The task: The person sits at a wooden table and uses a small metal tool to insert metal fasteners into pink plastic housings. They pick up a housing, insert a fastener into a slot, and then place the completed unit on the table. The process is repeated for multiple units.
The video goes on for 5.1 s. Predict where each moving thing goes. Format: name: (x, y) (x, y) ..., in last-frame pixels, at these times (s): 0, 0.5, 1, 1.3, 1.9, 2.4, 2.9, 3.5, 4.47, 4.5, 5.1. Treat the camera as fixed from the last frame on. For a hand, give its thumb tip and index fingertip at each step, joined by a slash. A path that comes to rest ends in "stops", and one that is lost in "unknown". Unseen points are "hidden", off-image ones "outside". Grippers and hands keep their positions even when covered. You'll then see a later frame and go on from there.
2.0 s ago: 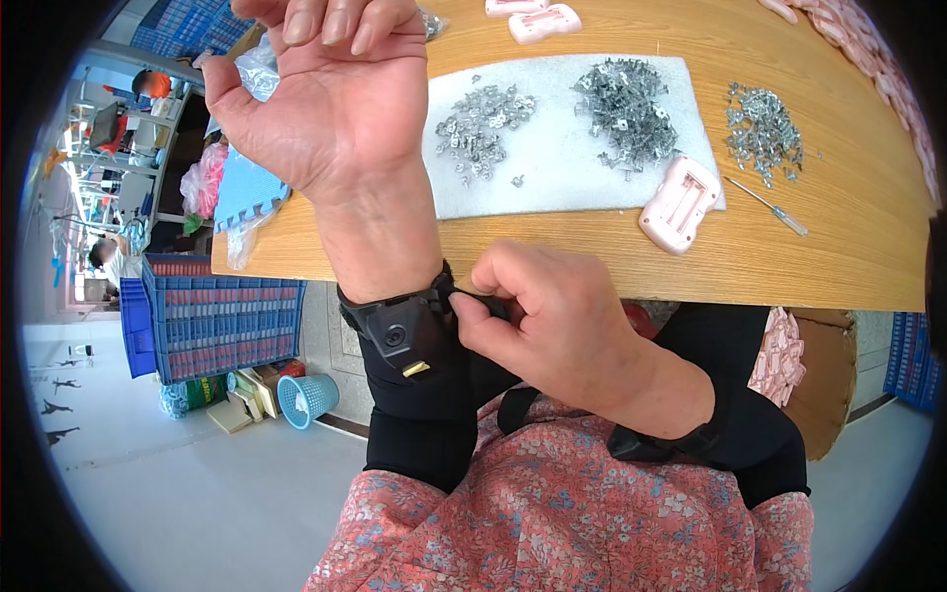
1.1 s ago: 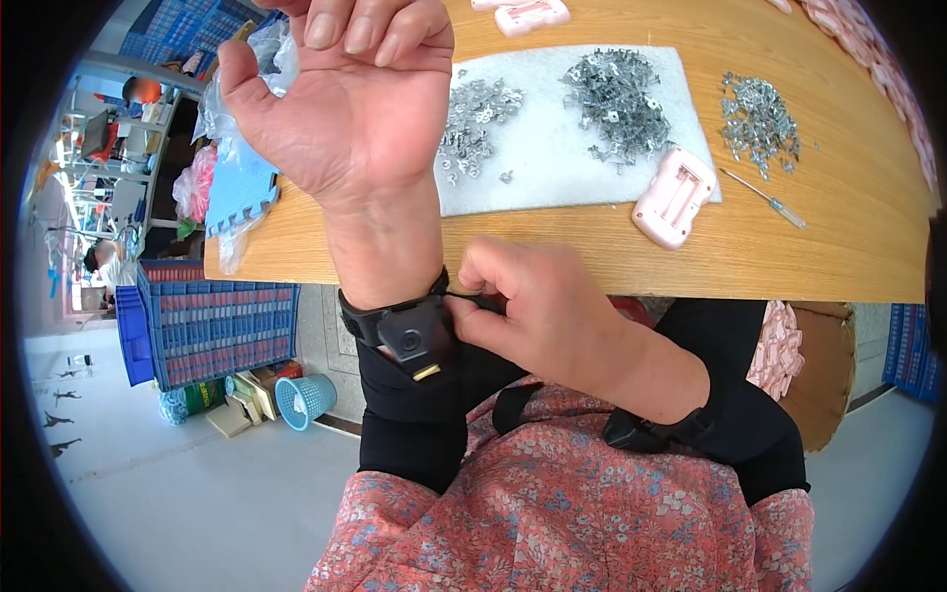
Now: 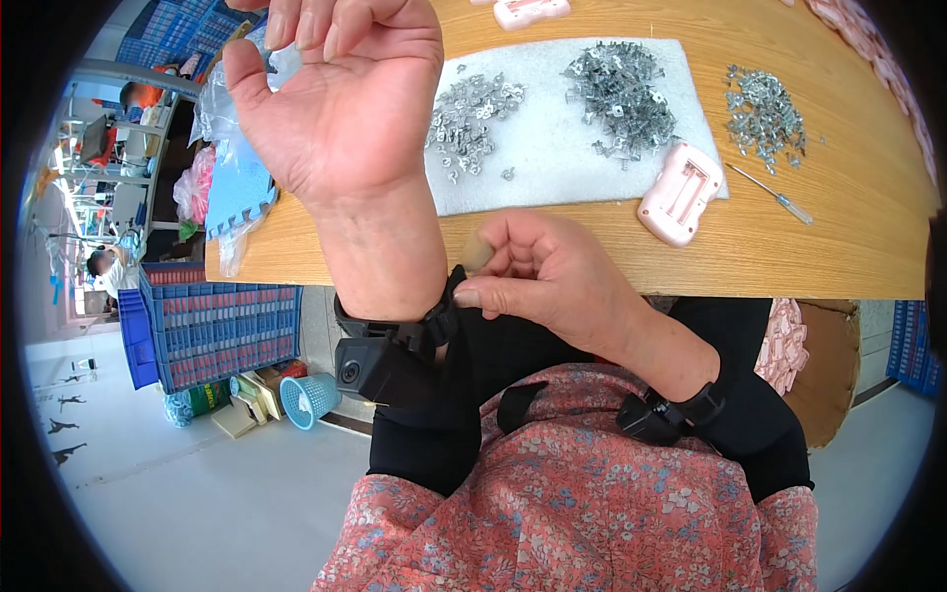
small screwdriver: (772, 194) (772, 194) (772, 194) (772, 194) (772, 194) (778, 200) (768, 198) (757, 200) (832, 219) (829, 218) (686, 164)
pink plastic housing: (531, 10) (531, 10) (531, 10) (531, 10) (531, 10) (531, 10) (555, 12) outside (576, 212) (575, 212) (562, 211)
left hand: (232, 30)/(235, 14) (226, 30)/(237, 3) (285, 26)/(314, 1) outside outside outside (550, 38)/(534, 6) outside (515, 152)/(590, 150) (517, 154)/(593, 153) (518, 153)/(600, 154)
right hand: (464, 287)/(472, 268) (484, 304)/(450, 278) (499, 306)/(461, 266) (638, 299)/(611, 265) (824, 246)/(813, 225) (820, 224)/(821, 207) (787, 225)/(789, 205) (773, 216)/(782, 201) (815, 214)/(811, 202) (810, 212)/(807, 203) (658, 168)/(658, 147)

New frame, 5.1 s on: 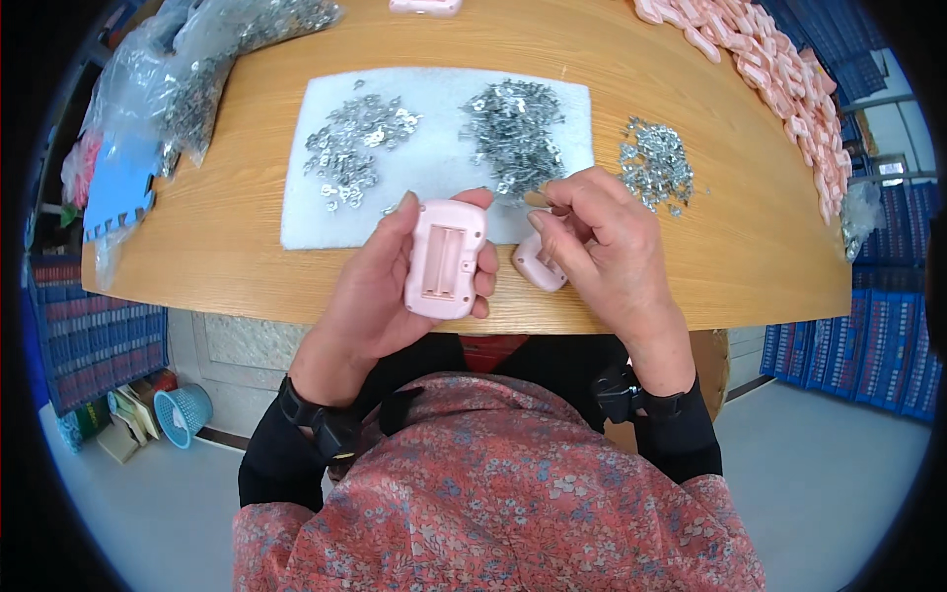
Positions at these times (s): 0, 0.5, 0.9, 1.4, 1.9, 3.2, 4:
small screwdriver: (571, 219) (660, 222) (665, 234) (620, 163) (639, 205) (571, 214) (567, 236)
pink plastic housing: (444, 259) (445, 263) (442, 263) (441, 264) (488, 244) (491, 243) (500, 258)
small metal fastener: hidden hidden hidden hidden (589, 213) (505, 213) (504, 229)
left hand: (404, 192)/(487, 199) (405, 196)/(488, 201) (399, 198)/(483, 202) (395, 202)/(481, 206) (516, 222)/(526, 189) (449, 171)/(533, 190) (467, 184)/(523, 189)
right hand: (543, 221)/(547, 201) (627, 214)/(635, 200) (644, 225)/(655, 209) (624, 178)/(629, 169) (601, 214)/(597, 205) (530, 224)/(531, 216) (521, 233)/(511, 207)

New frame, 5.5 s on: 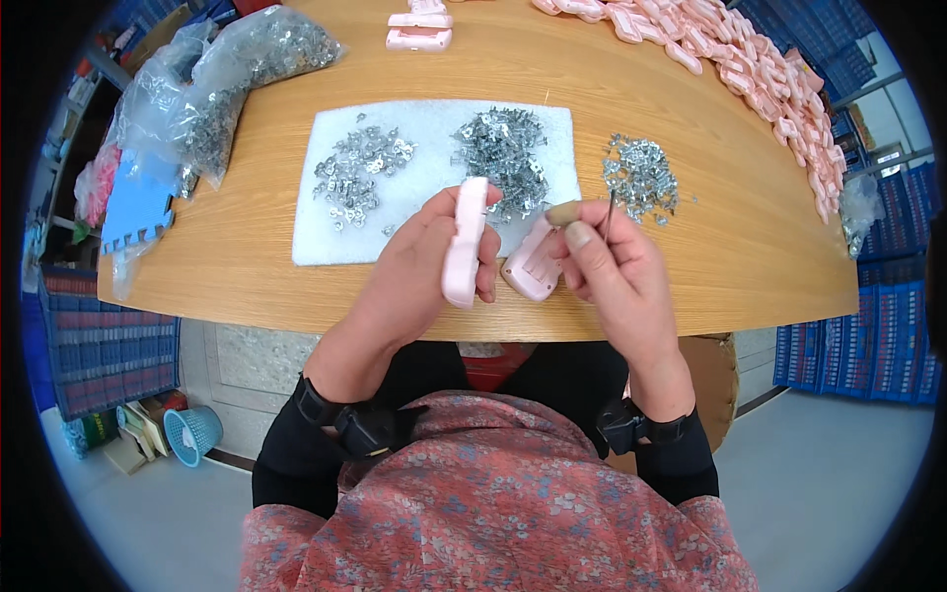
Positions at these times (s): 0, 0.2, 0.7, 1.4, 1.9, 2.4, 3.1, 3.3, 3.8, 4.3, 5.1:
small screwdriver: (608, 229) (558, 262) (491, 320) (572, 320) (496, 196) (507, 204) (528, 214) (516, 210) (503, 207) (466, 245) (527, 231)
pink plastic housing: (466, 243) (455, 248) (452, 255) (489, 325) (396, 308) (396, 234) (426, 246) (427, 251) (442, 264) (450, 281) (449, 280)
left hand: (468, 209)/(497, 200) (462, 207)/(504, 207) (457, 206)/(501, 204) (507, 326)/(534, 279) (401, 284)/(442, 258) (428, 225)/(424, 184) (447, 220)/(464, 190) (438, 218)/(467, 193) (399, 208)/(470, 220) (412, 213)/(484, 234) (417, 212)/(487, 224)
right hand: (572, 232)/(553, 218) (527, 257)/(513, 223) (487, 308)/(486, 273) (527, 334)/(524, 305) (496, 207)/(499, 197) (477, 223)/(490, 210) (484, 222)/(490, 223) (477, 222)/(483, 224) (470, 221)/(482, 211) (461, 246)/(468, 234) (476, 241)/(474, 211)

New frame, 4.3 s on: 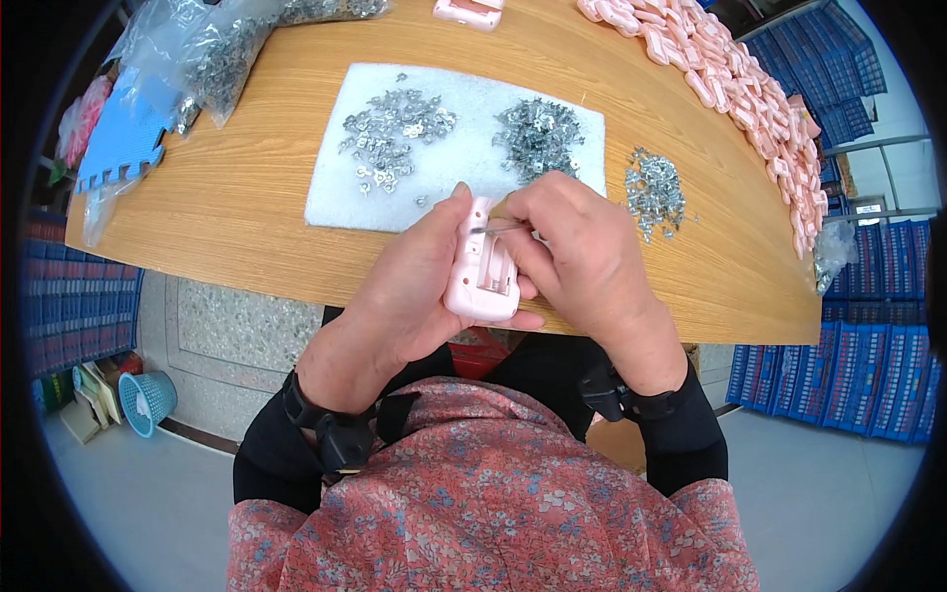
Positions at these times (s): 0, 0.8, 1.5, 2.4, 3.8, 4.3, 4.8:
small screwdriver: (515, 229) (582, 225) (564, 230) (576, 220) (480, 229) (540, 239) (525, 234)
pink plastic housing: (485, 263) (486, 262) (506, 274) (452, 297) (440, 266) (449, 265) (463, 275)
left hand: (454, 187)/(527, 221) (466, 187)/(531, 212) (509, 243)/(512, 203) (478, 259)/(525, 262) (447, 258)/(440, 199) (452, 260)/(455, 200) (467, 268)/(469, 205)
right hand: (508, 230)/(521, 219) (529, 227)/(531, 197) (524, 230)/(527, 236) (524, 242)/(530, 238) (473, 245)/(485, 235) (490, 232)/(496, 209) (486, 250)/(490, 239)

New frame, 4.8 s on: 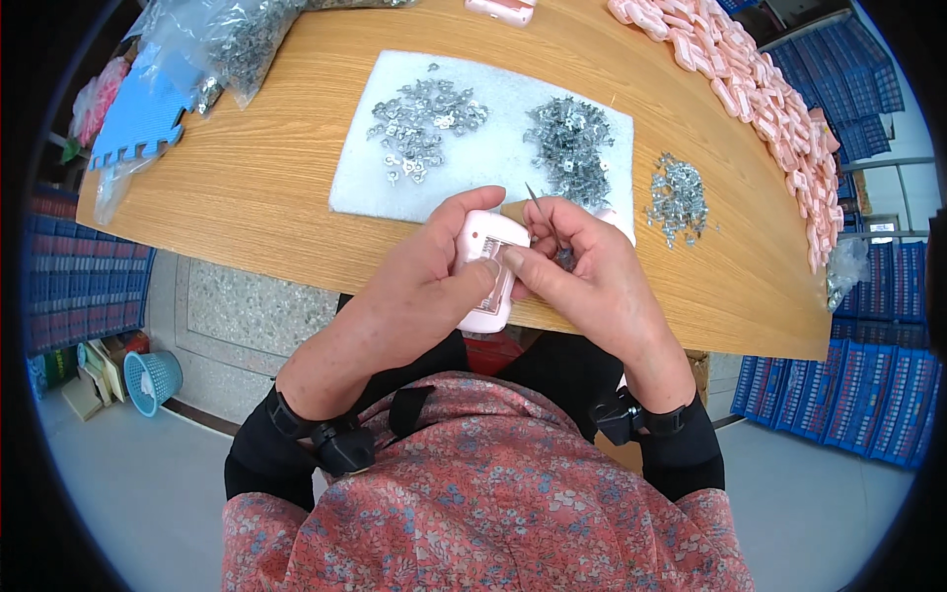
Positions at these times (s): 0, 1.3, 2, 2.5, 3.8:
small screwdriver: (553, 232) (570, 223) (617, 261) (635, 310) (716, 361)
pink plastic housing: (488, 271) (453, 276) (474, 274) (530, 318) hidden
left hand: (494, 264)/(497, 201) (470, 218)/(524, 242) (482, 223)/(548, 223) (536, 260)/(592, 264) (497, 9)/outside
right hand: (515, 247)/(517, 236) (516, 253)/(513, 226) (572, 260)/(580, 242) (587, 333)/(581, 315) (710, 344)/(714, 342)

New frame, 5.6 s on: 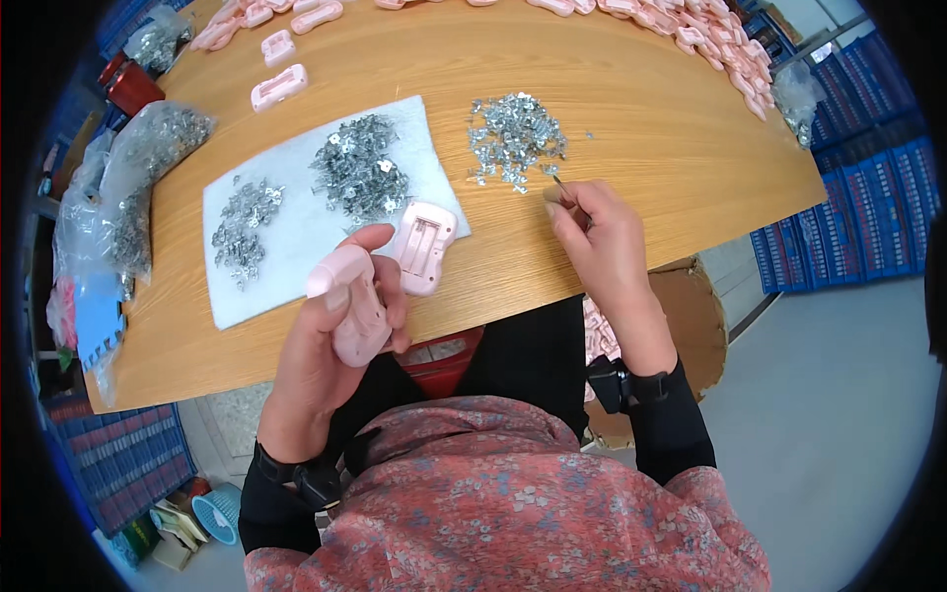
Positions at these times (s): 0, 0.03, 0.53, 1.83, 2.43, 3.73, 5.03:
small screwdriver: (571, 201) (569, 198) (553, 190) (451, 268) (448, 256) (448, 263) hidden
pink plastic housing: (352, 303) (352, 304) (371, 287) (379, 326) (320, 250) (386, 311) (398, 323)
small metal fastener: hidden hidden (512, 197) (400, 282) (417, 299) (407, 267) hidden
left hand: (336, 285)/(386, 226) (340, 279)/(390, 228) (402, 280)/(420, 246) (342, 239)/(442, 286) (253, 216)/(345, 165) (375, 253)/(426, 239) (397, 282)/(412, 241)
right hand: (548, 213)/(553, 202) (553, 207)/(557, 196) (519, 198)/(529, 190) (427, 282)/(433, 270) (423, 279)/(416, 287) (432, 270)/(441, 261) (437, 274)/(437, 265)

